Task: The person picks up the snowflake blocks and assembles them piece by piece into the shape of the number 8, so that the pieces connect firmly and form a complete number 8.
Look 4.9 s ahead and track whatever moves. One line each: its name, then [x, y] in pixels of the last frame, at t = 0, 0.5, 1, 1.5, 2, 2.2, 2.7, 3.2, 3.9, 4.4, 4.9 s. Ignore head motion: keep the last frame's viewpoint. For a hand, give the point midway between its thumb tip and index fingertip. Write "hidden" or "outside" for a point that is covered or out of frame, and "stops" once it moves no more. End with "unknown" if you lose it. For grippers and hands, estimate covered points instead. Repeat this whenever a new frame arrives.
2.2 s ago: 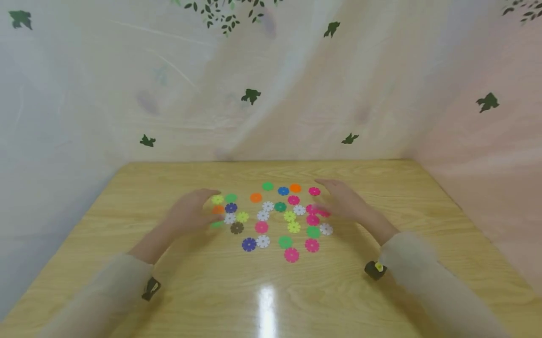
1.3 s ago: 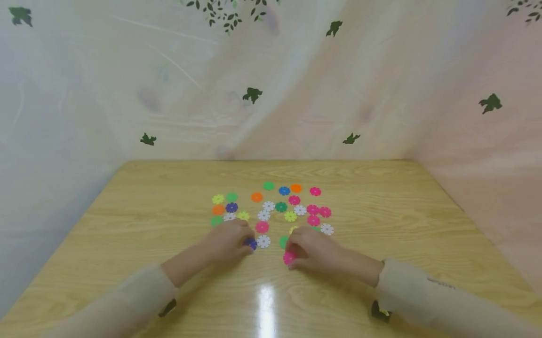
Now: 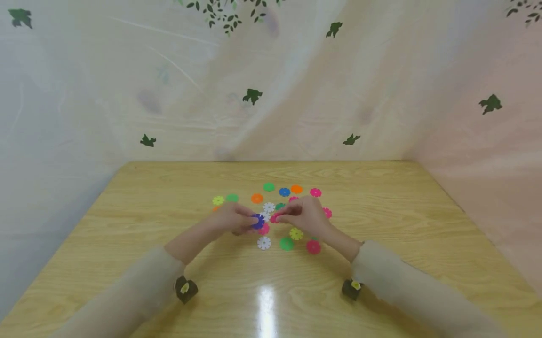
dark blue snowflake block: [257, 222] [262, 218] [261, 218] [264, 232] [261, 235] [256, 234] [251, 231] [250, 231] stops
pink snowflake block: [274, 219] [269, 215] [266, 214] [270, 225] [267, 227] [261, 226] [257, 222] [258, 223] [258, 225] stops
light green snowflake block: [286, 243] [286, 243] [286, 243] [286, 243] [286, 243] [286, 243] [286, 243] [284, 244] [281, 248] [276, 229] [272, 221]
right hand: [277, 218] [270, 215] [268, 214] [272, 225] [272, 224] [280, 233] [281, 243] [281, 247] [278, 252] [277, 225] [275, 218]

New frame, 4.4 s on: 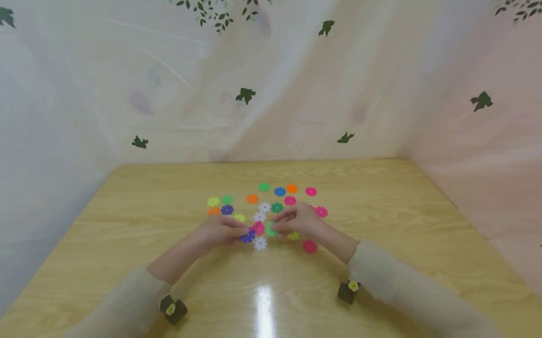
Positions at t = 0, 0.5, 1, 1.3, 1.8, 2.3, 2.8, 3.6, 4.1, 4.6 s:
dark blue snowflake block: [247, 236] [247, 236] [249, 236] [250, 234] [256, 236] [258, 245] [256, 250] [241, 252] [242, 254] [246, 254]
pink snowflake block: [256, 227] [256, 227] [257, 228] [258, 227] [260, 226] [259, 234] [258, 238] [243, 241] [244, 243] [248, 242]
light green snowflake block: [271, 229] [268, 222] [268, 225] [269, 227] [266, 218] [262, 223] [260, 227] [245, 229] [247, 232] [252, 231]
white snowflake block: [260, 243] [260, 243] [260, 243] [260, 243] [260, 243] [260, 243] [260, 243] [260, 245] [264, 246] [263, 225]
right hand: [272, 225] [270, 218] [269, 222] [268, 221] [270, 215] [265, 220] [262, 222] [261, 246] [263, 244] [265, 225]

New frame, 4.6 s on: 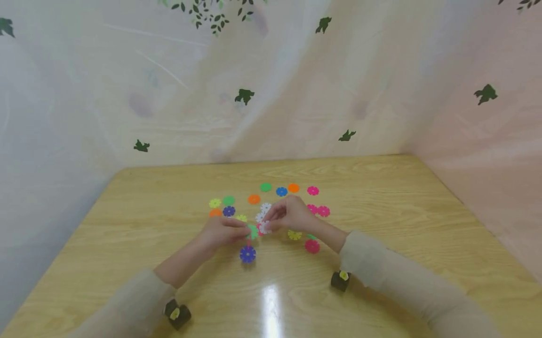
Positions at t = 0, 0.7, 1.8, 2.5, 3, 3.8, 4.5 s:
dark blue snowflake block: [247, 254] [247, 253] [263, 255] [258, 250] [255, 251] [256, 252] [257, 256]
pink snowflake block: [250, 243] [250, 242] [261, 245] [255, 240] [253, 241] [253, 242] [255, 246]
white snowflake block: [264, 226] [260, 223] [260, 227] [254, 221] [253, 220] [254, 221] [257, 225]
pink snowflake block: [313, 246] [313, 246] [313, 246] [313, 246] [312, 248] [297, 237] [277, 217]
right hand: [266, 225] [261, 223] [262, 224] [293, 231] [311, 247] [297, 235] [274, 215]

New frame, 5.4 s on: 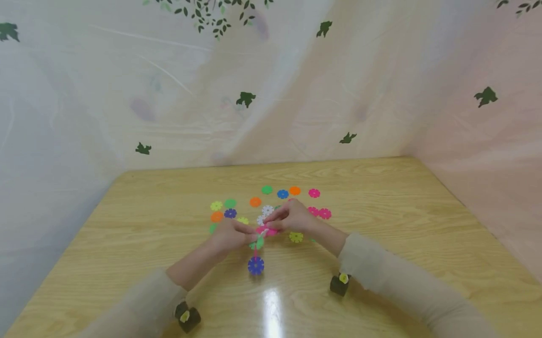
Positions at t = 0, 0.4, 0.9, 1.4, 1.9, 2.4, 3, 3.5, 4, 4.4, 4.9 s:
dark blue snowflake block: [256, 266] [260, 260] [273, 258] [272, 264] [275, 262] [274, 271] [270, 272] stops
pink snowflake block: [257, 253] [258, 249] [267, 249] [266, 254] [268, 253] [266, 262] [261, 263] stops
light green snowflake block: [257, 242] [257, 238] [261, 239] [260, 245] [261, 243] [258, 254] [253, 255] stops
white snowflake block: [261, 233] [262, 228] [262, 227] [261, 233] [263, 231] [258, 241] stops
pink snowflake block: [270, 229] [268, 223] [265, 222] [263, 227] [264, 226] [258, 231] stops
yellow snowflake block: [296, 237] [296, 237] [296, 237] [296, 237] [296, 237] [296, 237] [296, 237] [294, 238] [278, 231] [268, 227] [264, 226]
right hand: [267, 225] [268, 217] [270, 216] [268, 221] [269, 220] [261, 229] [291, 231] [295, 240] [279, 229] [271, 224] [266, 224]

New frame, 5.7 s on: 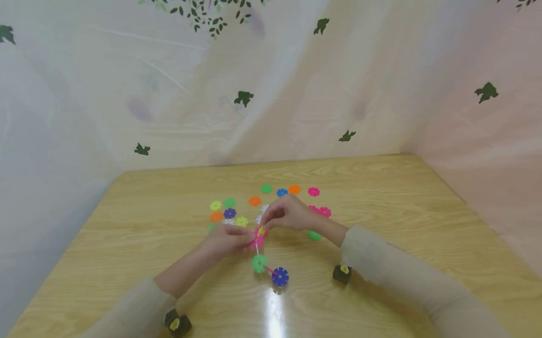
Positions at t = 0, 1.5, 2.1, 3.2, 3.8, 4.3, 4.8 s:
dark blue snowflake block: [280, 277] [275, 269] [271, 269] [272, 274] [270, 278] [272, 280] [269, 270]
pink snowflake block: [270, 270] [264, 266] [260, 265] [261, 270] [260, 272] [262, 273] [260, 262]
light green snowflake block: [260, 264] [253, 262] [250, 262] [252, 264] [249, 265] [253, 266] [251, 253]
white snowflake block: [257, 251] [248, 252] [244, 250] [248, 252] [248, 253] [252, 254] [251, 241]
pink snowflake block: [257, 240] [245, 242] [242, 241] [248, 242] [247, 243] [252, 244] [251, 233]
yellow snowflake block: [262, 230] [248, 231] [245, 230] [253, 231] [253, 232] [258, 234] [258, 223]
pink snowflake block: hidden [260, 232] [262, 234] [261, 221] [261, 224] [265, 226] [266, 219]
left hand: [256, 237] [245, 235] [243, 235] [248, 237] [248, 237] [253, 236] [252, 225]
right hand: [264, 227] [261, 233] [263, 233] [261, 217] [259, 221] [264, 222] [265, 215]

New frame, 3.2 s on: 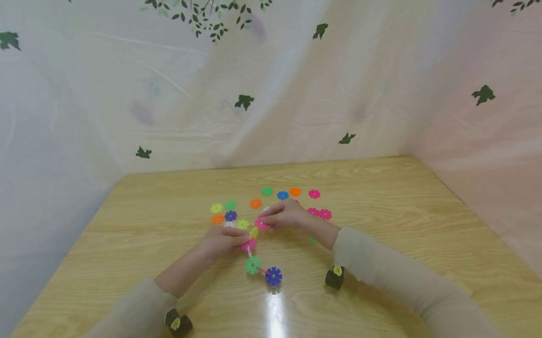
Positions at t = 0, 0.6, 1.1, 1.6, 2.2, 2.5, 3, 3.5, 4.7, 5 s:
dark blue snowflake block: [274, 276] [271, 279] [274, 282] [271, 271] [247, 280] [255, 276] stops
pink snowflake block: [263, 271] [261, 274] [264, 275] [261, 264] [243, 269] [249, 266] [252, 268] [252, 268] [251, 263] [252, 263]
light green snowflake block: [253, 266] [251, 267] [254, 268] [252, 255] [238, 257] [242, 256] [246, 257] [246, 258] [246, 253] [247, 253]
white snowflake block: [250, 253] [249, 255] [253, 256] [252, 243] [242, 247] [245, 244] [249, 244] stops
pink snowflake block: [249, 244] [249, 245] [254, 246] [252, 235] [248, 239] [250, 235] [253, 236] stops
yellow snowflake block: [254, 233] [254, 234] [259, 236] [259, 225] [257, 232] [256, 228] [261, 229] stops
pink snowflake block: [263, 223] [262, 226] [266, 228] [267, 221] [266, 229] [266, 226] [271, 225] stops
left hand: [250, 239] [249, 239] [254, 238] [254, 227] [251, 232] [252, 229] [254, 229] [253, 230] [256, 227] [257, 226]

